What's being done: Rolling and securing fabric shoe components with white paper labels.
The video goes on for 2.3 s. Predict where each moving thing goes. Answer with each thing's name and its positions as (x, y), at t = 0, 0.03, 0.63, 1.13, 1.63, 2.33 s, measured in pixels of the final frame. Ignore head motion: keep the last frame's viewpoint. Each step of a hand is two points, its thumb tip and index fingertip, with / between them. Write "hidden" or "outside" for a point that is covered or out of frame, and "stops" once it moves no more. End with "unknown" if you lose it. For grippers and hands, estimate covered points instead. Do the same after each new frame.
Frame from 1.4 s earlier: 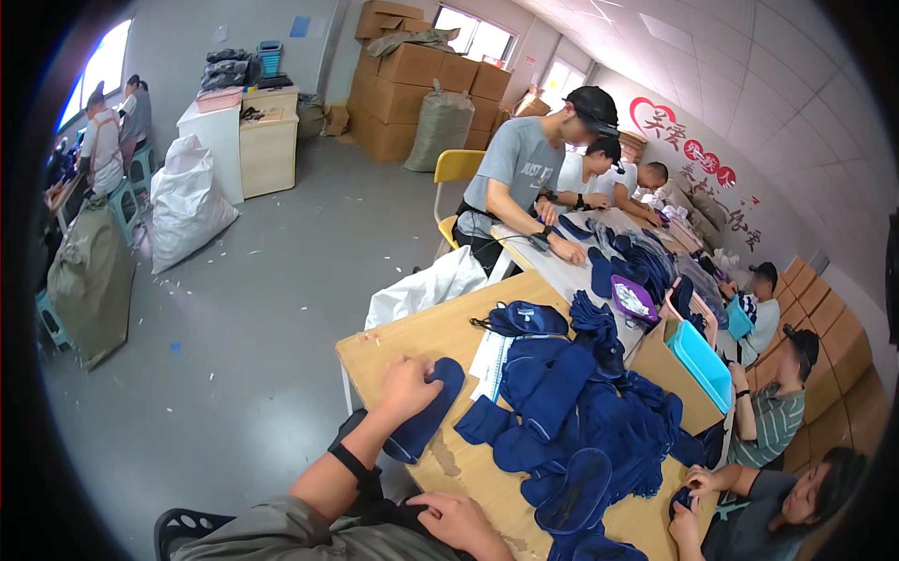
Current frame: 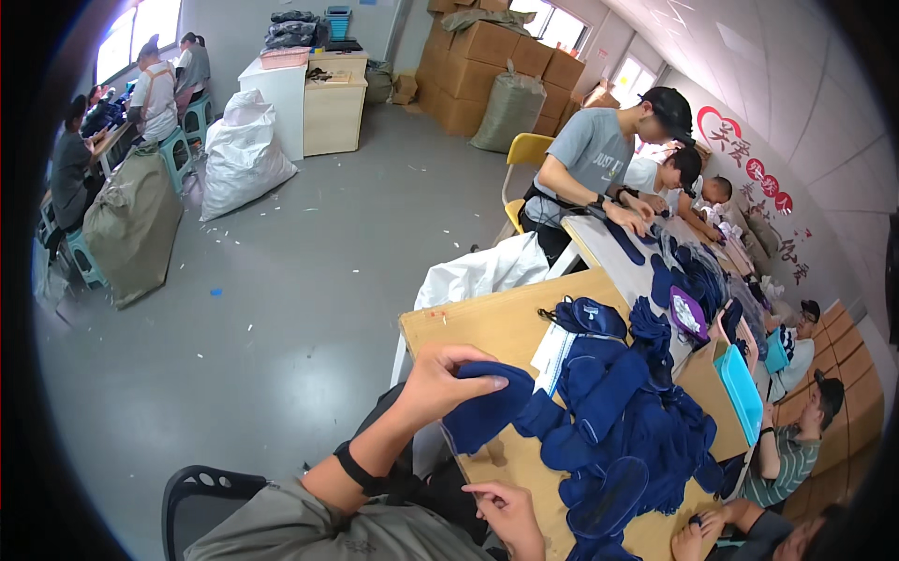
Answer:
navy fabric shoe piece: (486, 405) (489, 408) (452, 481) (504, 437) (493, 434) (479, 466)
left hand: (499, 382)/(498, 371) (499, 386)/(497, 374) (469, 450)/(476, 433) (506, 437)/(515, 395) (491, 416)/(496, 412) (508, 435)/(520, 428)
right hand: (481, 501)/(468, 488) (482, 503)/(469, 490) (531, 476)/(525, 453) (517, 455)/(538, 442) (519, 431)/(532, 422) (524, 431)/(533, 412)

